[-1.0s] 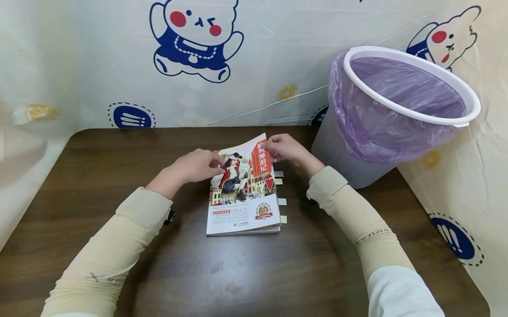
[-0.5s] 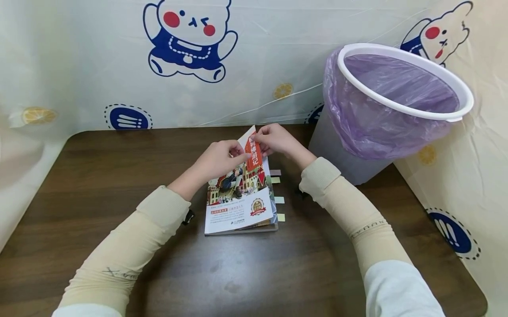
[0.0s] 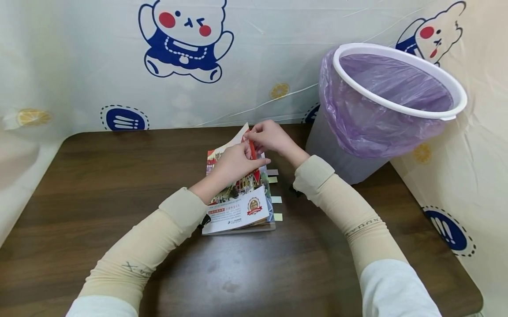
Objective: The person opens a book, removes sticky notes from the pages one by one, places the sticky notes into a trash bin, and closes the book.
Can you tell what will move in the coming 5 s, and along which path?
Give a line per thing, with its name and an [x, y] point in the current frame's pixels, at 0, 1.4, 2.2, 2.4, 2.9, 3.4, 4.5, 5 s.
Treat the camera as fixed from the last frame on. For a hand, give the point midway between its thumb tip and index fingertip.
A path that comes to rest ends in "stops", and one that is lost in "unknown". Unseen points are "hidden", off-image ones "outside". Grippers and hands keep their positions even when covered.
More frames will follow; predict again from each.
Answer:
illustrated paperback book: [238, 191] [235, 190] [217, 189] [212, 189] stops
left hand: [251, 162] [215, 160] [166, 165] [156, 168] [154, 170] [160, 177] [186, 176] [194, 181]
right hand: [240, 140] [253, 154] [256, 161] [255, 162] [249, 166] [246, 165] [244, 174] [234, 190]

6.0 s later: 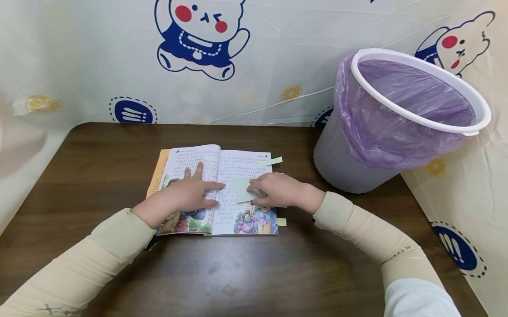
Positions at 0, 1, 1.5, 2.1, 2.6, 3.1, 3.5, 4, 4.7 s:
pale green square sticky note: [248, 190] [249, 183] [253, 181] [257, 176] [263, 170] [268, 168] [277, 165] [280, 159] [284, 149]
right hand: [243, 197] [253, 187] [256, 184] [261, 181] [268, 175] [273, 173] [282, 169] [286, 162] [292, 150]

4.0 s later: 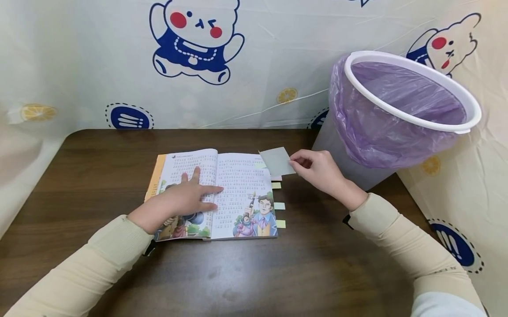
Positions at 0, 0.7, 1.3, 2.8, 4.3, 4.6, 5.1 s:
pale green square sticky note: [277, 161] [281, 151] [294, 129] [413, 72] hidden hidden hidden
right hand: [283, 163] [289, 152] [307, 129] [427, 76] [426, 99] [433, 92] [426, 78]

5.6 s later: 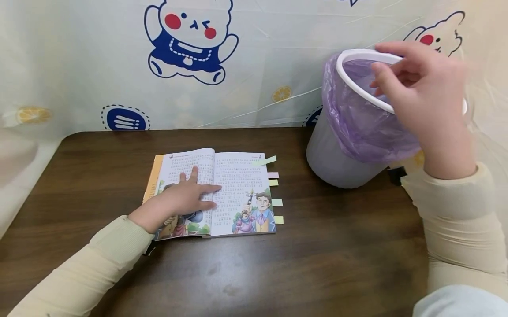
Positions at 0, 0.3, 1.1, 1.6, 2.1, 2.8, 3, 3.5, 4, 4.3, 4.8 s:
narrow pale green sticky tab: [264, 161] [264, 161] [264, 161] [261, 163] [261, 163] [264, 163] [264, 163] [262, 156] [264, 155] [267, 153] [283, 140]
right hand: [368, 56] [324, 73] [270, 128] [259, 158] [260, 164] [264, 164] [264, 164] [262, 158] [266, 157] [270, 153] [288, 140]

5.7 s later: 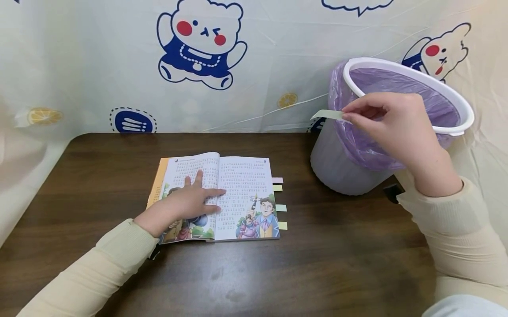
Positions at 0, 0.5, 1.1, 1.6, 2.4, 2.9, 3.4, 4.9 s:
narrow pale green sticky tab: [329, 114] [359, 97] [385, 89] [399, 92] [394, 100] hidden hidden hidden
right hand: [339, 114] [370, 99] [392, 92] [403, 93] [402, 102] [401, 102] [400, 98] [320, 115]

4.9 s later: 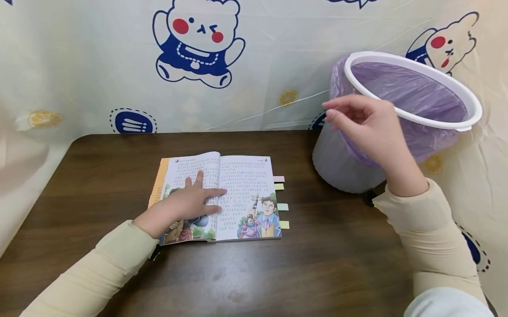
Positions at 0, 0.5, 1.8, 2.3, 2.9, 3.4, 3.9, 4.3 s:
narrow pink sticky tab: [279, 179] [279, 179] [276, 179] [277, 178] [277, 173] [276, 168] [270, 157] [263, 154]
left hand: [216, 200] [216, 200] [215, 201] [214, 201] [213, 200] [209, 198] [205, 191] [203, 182]
right hand: [320, 111] [284, 141] [270, 181] [270, 180] [268, 174] [265, 171] [257, 160] [250, 157]

